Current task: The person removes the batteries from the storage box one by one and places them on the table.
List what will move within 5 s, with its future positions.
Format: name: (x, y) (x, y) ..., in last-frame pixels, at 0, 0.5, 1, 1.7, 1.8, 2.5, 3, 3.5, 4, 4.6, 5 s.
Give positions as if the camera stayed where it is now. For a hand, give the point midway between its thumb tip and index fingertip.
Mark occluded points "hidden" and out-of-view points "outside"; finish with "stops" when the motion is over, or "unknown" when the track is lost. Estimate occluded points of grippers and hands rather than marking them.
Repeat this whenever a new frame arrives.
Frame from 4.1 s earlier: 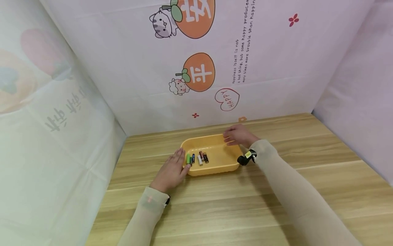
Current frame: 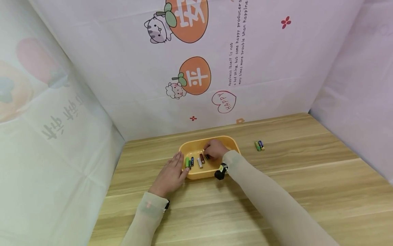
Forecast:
black battery with copper end: (207, 156) (208, 154) (210, 154) (214, 152) (215, 152) (220, 149) (225, 146) (232, 143) (240, 141) (250, 140) (254, 141)
right hand: (207, 152) (209, 150) (210, 149) (214, 147) (216, 146) (220, 144) (225, 141) (232, 137) (240, 136) (250, 135) (255, 135)

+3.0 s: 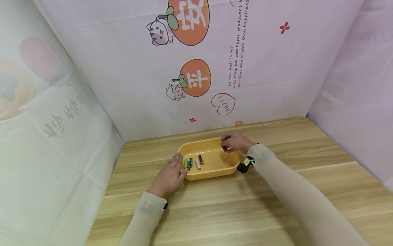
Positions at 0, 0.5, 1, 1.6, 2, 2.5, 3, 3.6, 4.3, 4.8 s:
black battery with copper end: (224, 147) (231, 144) (239, 143) (248, 142) (253, 142) (258, 144) (261, 145) (263, 147) stops
right hand: (224, 142) (231, 139) (239, 138) (249, 137) (253, 137) (259, 137) (262, 139) (264, 142) stops

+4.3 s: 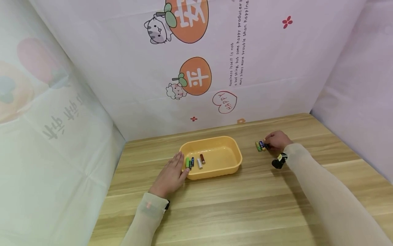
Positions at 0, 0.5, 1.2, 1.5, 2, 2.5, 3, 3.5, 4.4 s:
right hand: (268, 141) (269, 142) (269, 143) (269, 142) (270, 142) (271, 136) (264, 131) (256, 131) (241, 132)

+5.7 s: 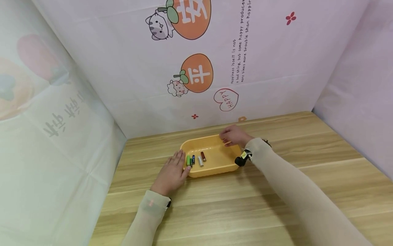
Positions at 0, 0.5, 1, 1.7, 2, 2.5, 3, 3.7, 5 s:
red battery: (203, 156) (203, 156) (203, 156) (203, 156) (203, 158) (204, 159) (205, 159) (206, 154) (215, 150)
right hand: (223, 136) (217, 142) (211, 146) (209, 153) (206, 155) (206, 157) (209, 157) (206, 151) (214, 146)

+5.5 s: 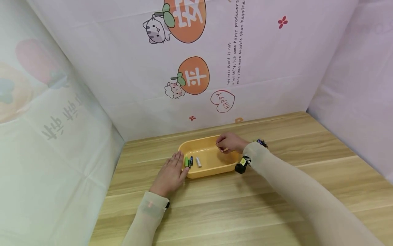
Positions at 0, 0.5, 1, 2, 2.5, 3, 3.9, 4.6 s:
red battery: (220, 148) (226, 146) (234, 142) (249, 141) (260, 139) (266, 141) (268, 143) (269, 144)
right hand: (220, 145) (226, 142) (234, 139) (249, 135) (260, 134) (267, 136) (269, 138) (269, 139)

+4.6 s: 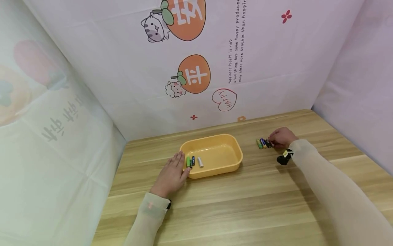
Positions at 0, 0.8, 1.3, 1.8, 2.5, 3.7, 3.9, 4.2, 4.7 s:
right hand: (272, 139) (273, 139) (273, 139) (275, 136) (265, 132) (234, 132) (228, 133) (222, 137) (213, 142)

